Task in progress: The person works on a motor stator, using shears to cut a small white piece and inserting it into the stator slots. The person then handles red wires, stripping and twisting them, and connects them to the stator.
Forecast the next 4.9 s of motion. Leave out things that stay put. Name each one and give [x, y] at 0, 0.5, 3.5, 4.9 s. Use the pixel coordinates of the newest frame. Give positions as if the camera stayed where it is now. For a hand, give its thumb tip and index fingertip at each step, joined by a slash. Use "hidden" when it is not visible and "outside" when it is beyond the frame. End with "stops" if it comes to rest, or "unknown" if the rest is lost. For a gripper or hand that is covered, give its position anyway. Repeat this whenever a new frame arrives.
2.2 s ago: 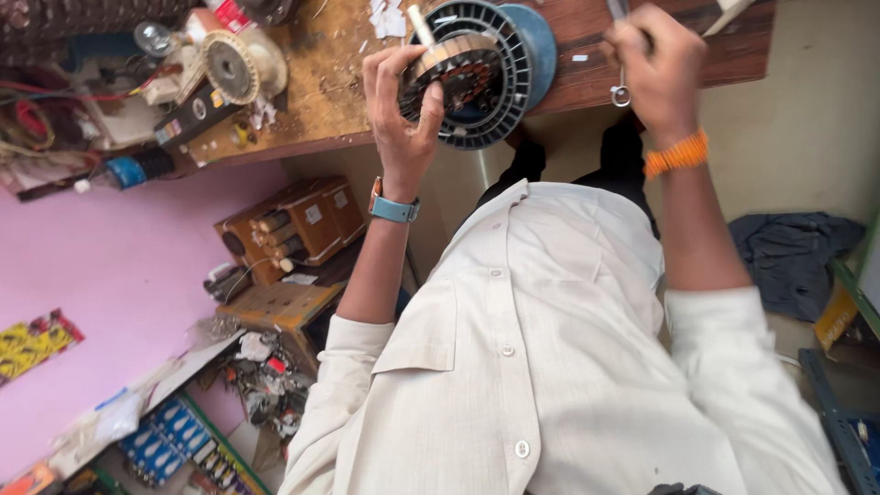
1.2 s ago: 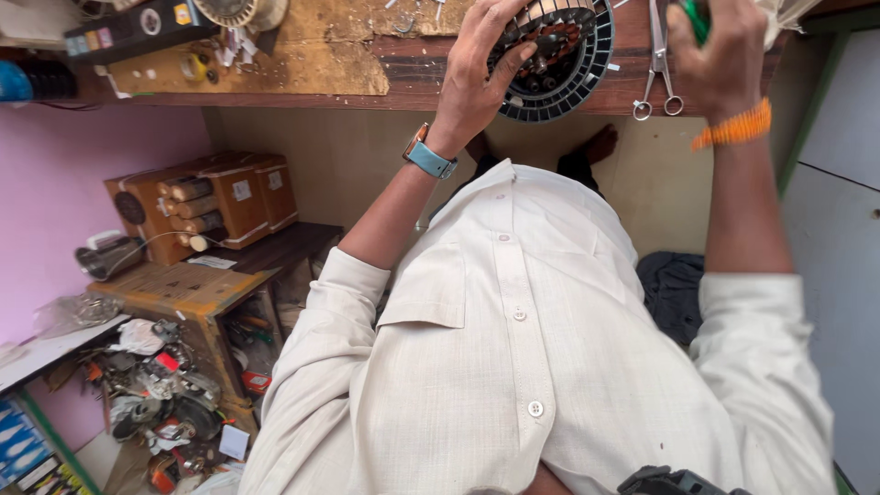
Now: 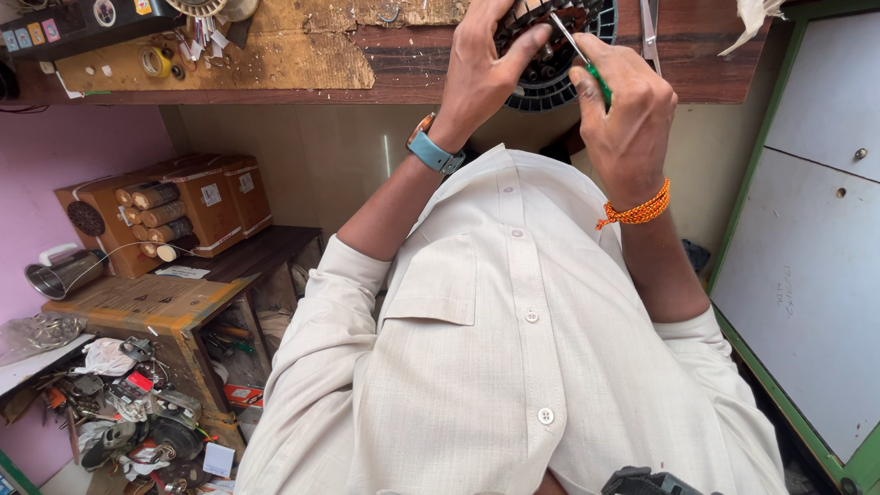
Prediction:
green-handled screwdriver: [588, 65] [571, 51] hidden hidden
right hand: [580, 70]/[582, 37] [571, 69]/[578, 30] [722, 76]/[712, 66] [640, 108]/[647, 113]

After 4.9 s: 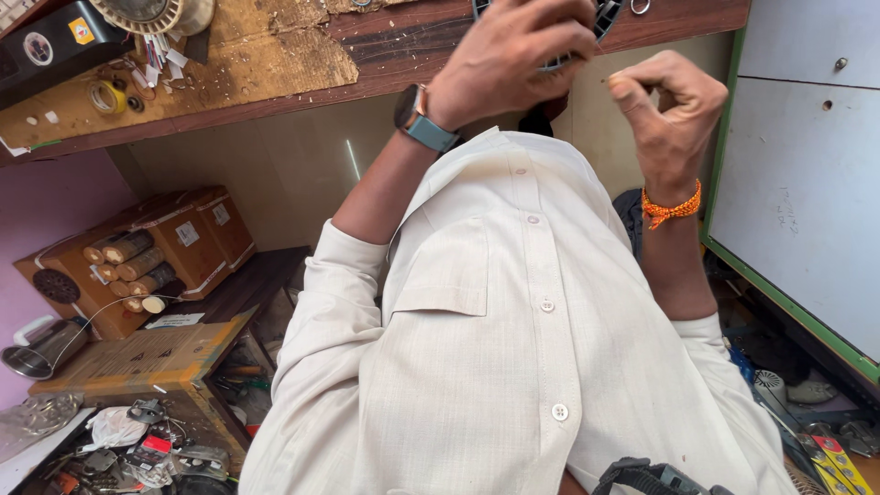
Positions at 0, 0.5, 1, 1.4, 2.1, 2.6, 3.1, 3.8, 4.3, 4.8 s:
motor stator with copper windings: hidden hidden [548, 25] [561, 21] [564, 39] [561, 42] [563, 34] [564, 38] [567, 32] [573, 28]
thin copper wire: [608, 78] [634, 56] [632, 80] [630, 70] [603, 50] [591, 50] [595, 44] [587, 49] hidden hidden
right hand: [611, 78]/[618, 81] [670, 56]/[658, 59] [711, 64]/[708, 71] [677, 96]/[685, 87] [611, 49]/[620, 53] [603, 46]/[610, 47] [608, 42]/[615, 43] [597, 47]/[602, 40] [622, 75]/[631, 45] [656, 21]/[644, 23]

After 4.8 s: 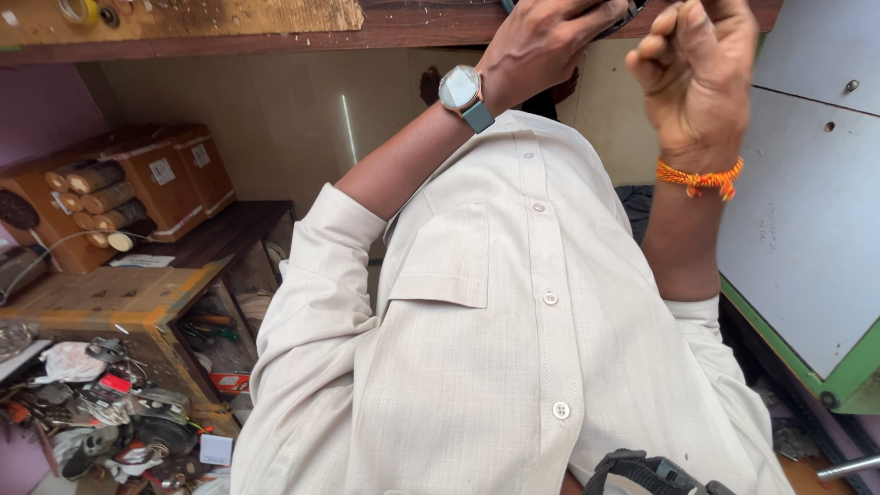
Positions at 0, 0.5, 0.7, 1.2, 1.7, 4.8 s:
left hand: [583, 30]/[619, 4] [591, 27]/[626, 2] [594, 28]/outside [591, 25]/outside [609, 13]/outside outside
right hand: [702, 6]/[689, 6] [624, 117]/[649, 81] [668, 71]/[689, 26] [660, 73]/[678, 54] [635, 114]/[622, 78] [824, 48]/[805, 48]

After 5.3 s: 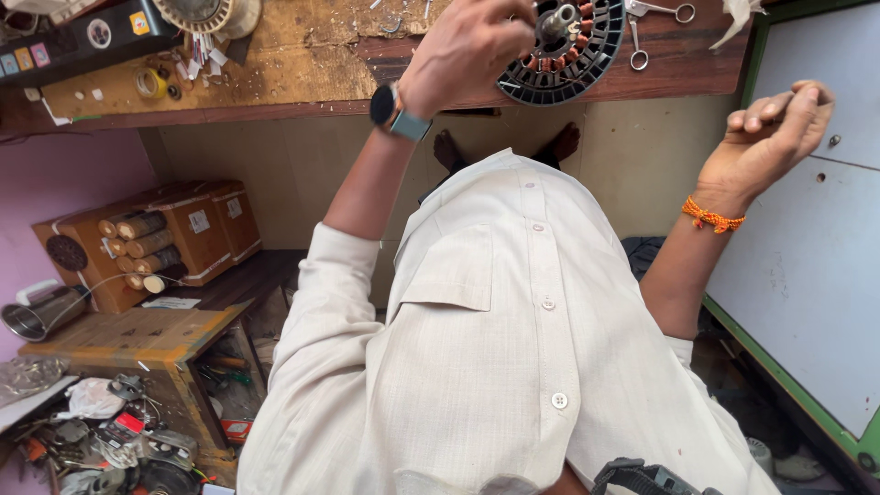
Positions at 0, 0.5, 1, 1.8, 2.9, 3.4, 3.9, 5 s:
motor stator with copper windings: [555, 30] [555, 30] [555, 30] [555, 30] hidden outside outside [664, 33]
thin copper wire: hidden hidden hidden hidden [692, 94] [701, 49] [719, 32] hidden
right hand: [814, 91]/[793, 93] [677, 56]/[670, 70] [619, 67]/[618, 69] [734, 106]/[705, 102] [669, 102]/[729, 20] [685, 80]/[700, 60] [792, 44]/[771, 50] [746, 29]/[738, 52]

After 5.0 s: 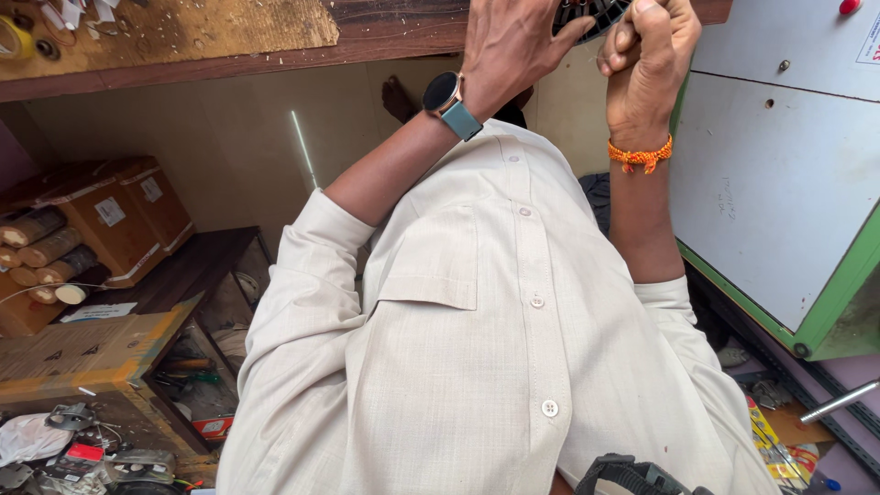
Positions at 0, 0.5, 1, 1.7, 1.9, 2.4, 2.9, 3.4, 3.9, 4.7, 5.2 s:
motor stator with copper windings: [577, 5] [576, 11] [566, 17] [561, 19] [559, 18] [555, 17] [550, 14] [544, 10] [537, 6] outside [529, 3]
left hand: [589, 22]/outside [585, 25]/[560, 3] [574, 31]/[552, 9] [570, 34]/[551, 11] [567, 27]/[548, 7] [565, 16]/[553, 14] [554, 9]/[541, 18] unknown
right hand: [647, 3]/[642, 24] outside/[633, 26] outside/[633, 26] [627, 4]/[632, 24] [620, 2]/[623, 31] [611, 4]/[610, 31] [616, 2]/[612, 25] [571, 64]/[589, 48] [619, 21]/[621, 25] outside [564, 58]/[559, 61]

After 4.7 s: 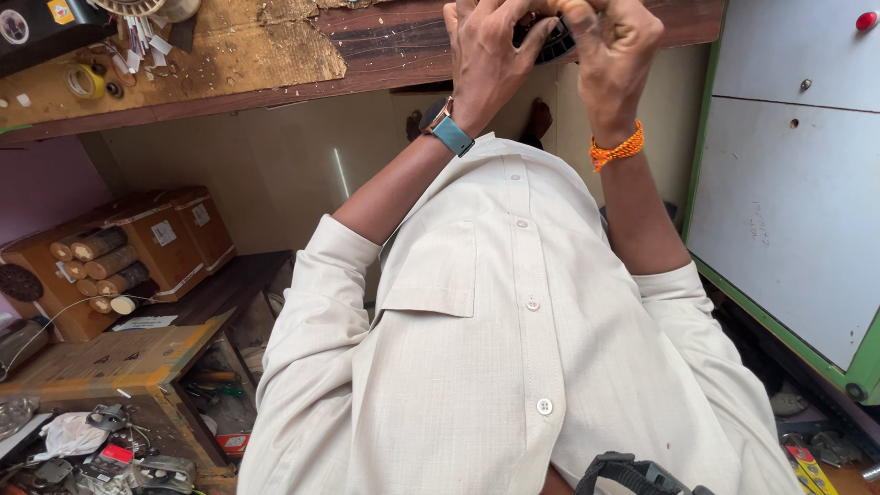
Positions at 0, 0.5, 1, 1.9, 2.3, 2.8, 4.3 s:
motor stator with copper windings: [533, 14] [532, 19] [523, 23] [537, 40] [535, 45] hidden hidden
left hand: [550, 20]/[544, 6] [520, 54]/[550, 39] [505, 24]/[505, 12] [533, 46]/[531, 36] [543, 54]/[528, 34] [549, 54]/[535, 38] [549, 57]/[538, 44]
right hand: [565, 7]/[563, 3] [566, 66]/[564, 72] [580, 53]/[585, 60] [592, 43]/[599, 45] [584, 57]/[580, 53] [582, 54]/[579, 44] [576, 57]/[569, 50]

